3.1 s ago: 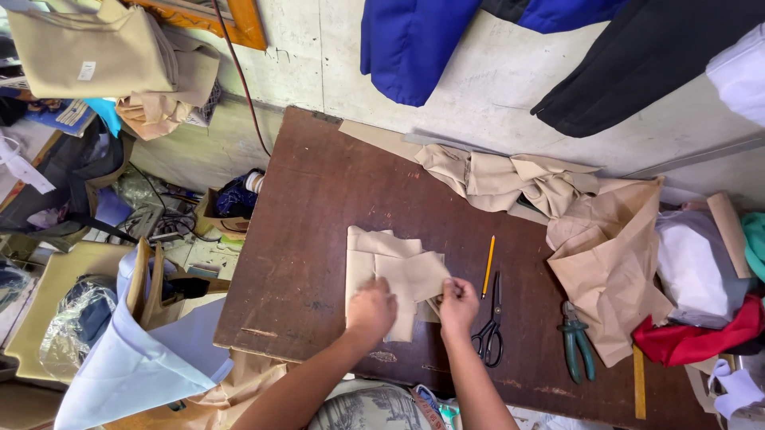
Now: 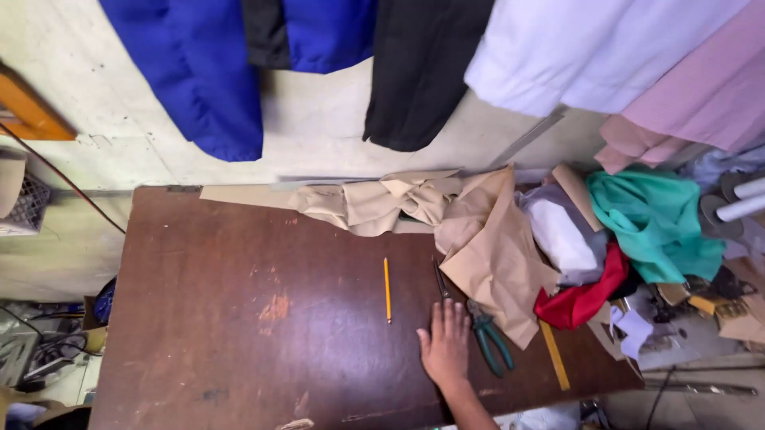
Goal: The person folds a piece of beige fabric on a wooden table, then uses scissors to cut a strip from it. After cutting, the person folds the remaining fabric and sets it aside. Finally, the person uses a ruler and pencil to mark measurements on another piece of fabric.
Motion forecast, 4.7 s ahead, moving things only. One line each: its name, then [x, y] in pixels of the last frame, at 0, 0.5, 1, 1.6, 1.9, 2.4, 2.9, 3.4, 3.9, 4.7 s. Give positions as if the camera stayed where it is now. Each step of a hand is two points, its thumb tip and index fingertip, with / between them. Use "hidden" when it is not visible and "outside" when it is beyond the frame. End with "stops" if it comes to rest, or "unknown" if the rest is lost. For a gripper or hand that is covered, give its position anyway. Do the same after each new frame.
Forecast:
black scissors: [443, 299] [503, 291] stops
yellow pencil: [387, 290] [403, 291] [463, 260] [490, 276] stops
teal-handled pliers: [486, 336] [486, 336] [514, 318] [519, 333] stops
large beige fabric piece: [412, 197] [412, 197] [412, 197] [420, 195] [429, 197] [347, 376] [348, 344] [347, 338] [342, 345] [324, 265]
right hand: [420, 330]/[437, 305] [414, 319]/[401, 307] [466, 285]/[454, 273] [438, 282]/[445, 262] [443, 278]/[484, 257] [391, 352]/[386, 341] [444, 329]/[452, 318] [378, 355]/[382, 352] [442, 308]/[450, 300] [381, 190]/[381, 190]

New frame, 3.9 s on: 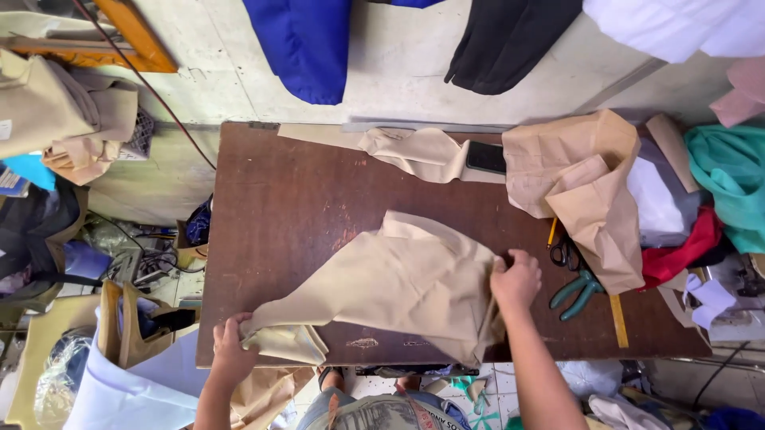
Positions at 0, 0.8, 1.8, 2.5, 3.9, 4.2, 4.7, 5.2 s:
large beige fabric piece: [400, 284] [394, 206] [423, 279] [391, 259] [390, 254] [393, 255] [335, 243] [296, 218]
left hand: [250, 349]/[249, 317] [173, 273]/[180, 258] [165, 178]/[149, 162] [352, 278]/[335, 244] [276, 174]/[268, 184] [322, 196]/[315, 196] [317, 255]/[311, 229] [267, 203]/[259, 198]
right hand: [500, 260]/[510, 253] [452, 136]/[452, 135] [555, 217]/[562, 224] [448, 270]/[448, 274] [453, 300]/[458, 281] [451, 313]/[460, 284] [445, 291]/[444, 280] [458, 185]/[454, 181]

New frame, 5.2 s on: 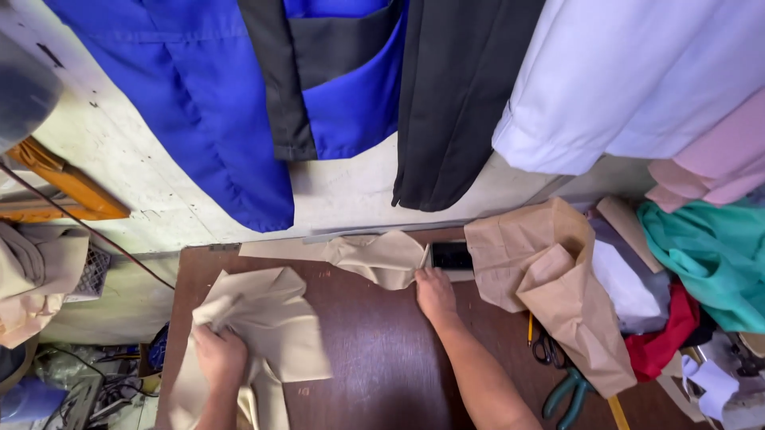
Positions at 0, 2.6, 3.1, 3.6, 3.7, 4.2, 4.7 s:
yellow pencil: [530, 328] [514, 348] [512, 370] stops
large beige fabric piece: [253, 340] [308, 286] stops
small beige fabric scrap: [380, 258] hidden [372, 328] stops
long beige fabric strip: [289, 250] [289, 250] [389, 376] [405, 353] [418, 355] [504, 341] [430, 284]
right hand: [422, 282]/[418, 278] [506, 379]/[507, 358] [471, 392]/[470, 372] [512, 393]/[512, 381] [525, 396]/[524, 376] [721, 409]/[722, 393] [709, 380]/[717, 380]

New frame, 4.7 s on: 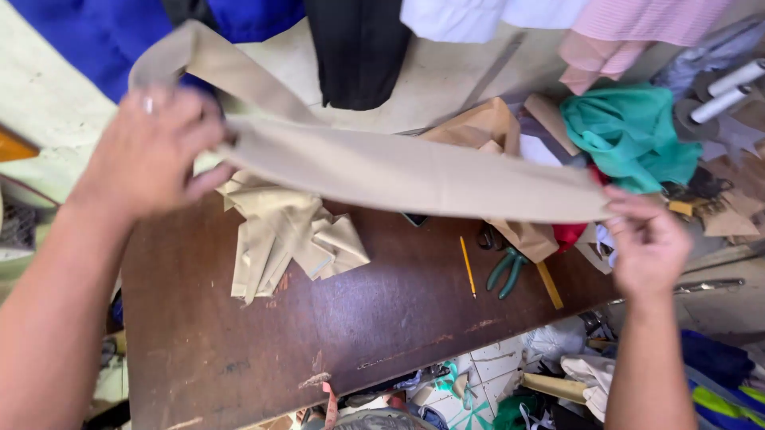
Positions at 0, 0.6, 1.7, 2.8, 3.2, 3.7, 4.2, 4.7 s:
yellow pencil: [467, 266] [467, 266] [440, 303] [442, 306] [538, 289] [560, 344] [469, 352] [514, 342]
long beige fabric strip: [371, 167] [295, 326] [296, 332] [291, 337] stops
yellow wooden ruler: [549, 284] [549, 284] [549, 284] [549, 284] [545, 276] [552, 309] [437, 314] [421, 317]
left hand: [229, 164]/[221, 135] [207, 393]/[201, 365] [137, 380]/[118, 393] [407, 357]/[412, 358] [410, 352]/[402, 335] [446, 339]/[447, 302] [448, 325]/[434, 283] [443, 319]/[434, 315]
right hand: [608, 212]/[614, 211] [453, 308]/[443, 300] [444, 312]/[446, 299] [424, 329]/[424, 327] [537, 300]/[548, 291] [545, 356]/[543, 355] [459, 366]/[456, 350] [490, 347]/[489, 337]

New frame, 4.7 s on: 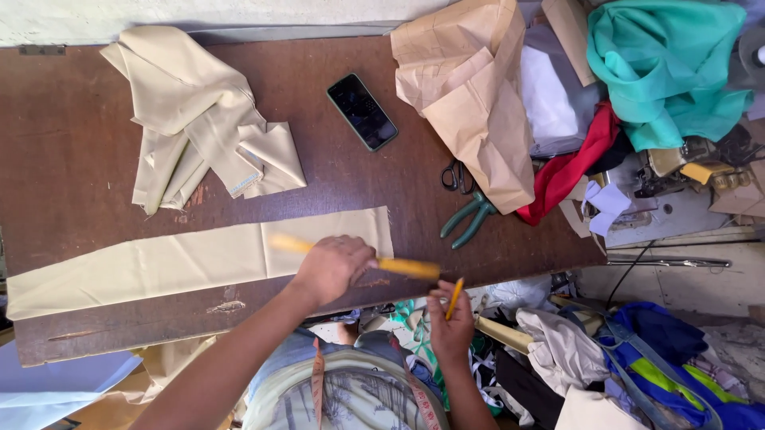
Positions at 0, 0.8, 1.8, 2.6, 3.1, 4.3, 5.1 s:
yellow pencil: [454, 299] [416, 285] [402, 276] [455, 272] [377, 296] [317, 325] [203, 326]
yellow wooden ruler: [356, 257] [386, 261] [386, 260] [318, 233] [316, 230] [252, 239] [198, 249]
left hand: [375, 264]/[369, 257] [393, 270]/[377, 217] [396, 269]/[381, 217] [271, 250]/[292, 228] [279, 237]/[296, 225] [224, 249]/[235, 238] [172, 253]/[185, 248]
right hand: [427, 300]/[430, 289] [420, 307]/[412, 297] [414, 302]/[408, 280] [451, 296]/[452, 282] [373, 293]/[367, 285] [310, 327]/[318, 302] [195, 334]/[199, 308]

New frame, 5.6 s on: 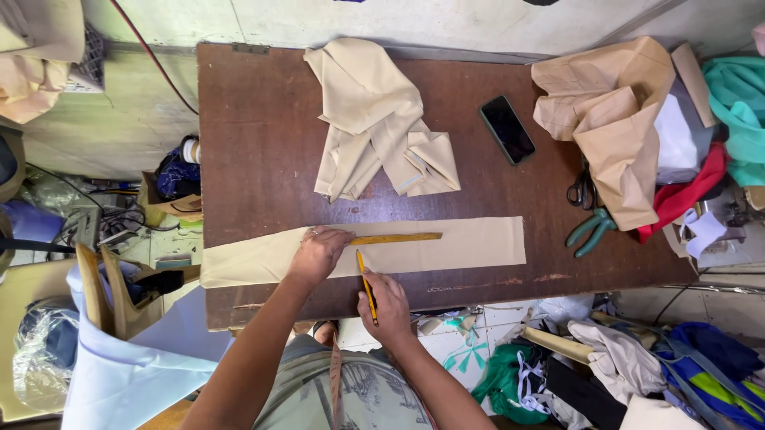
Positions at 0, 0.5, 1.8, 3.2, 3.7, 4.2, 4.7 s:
yellow pencil: [367, 285] [356, 280] [383, 303] [463, 301] [453, 262] [451, 255] [470, 292]
yellow wooden ruler: [380, 239] [379, 238] [343, 278] [425, 278] [436, 273] [436, 271] [445, 274]
left hand: [345, 242]/[353, 240] [346, 241]/[353, 240] [353, 299]/[341, 240] [433, 303]/[426, 242] [443, 300]/[435, 239] [444, 298]/[434, 237] [461, 298]/[444, 244]
right hand: [360, 293]/[363, 274] [353, 291]/[352, 271] [380, 320]/[380, 297] [460, 318]/[464, 297] [453, 279]/[455, 260] [455, 278]/[452, 258] [447, 329]/[457, 318]

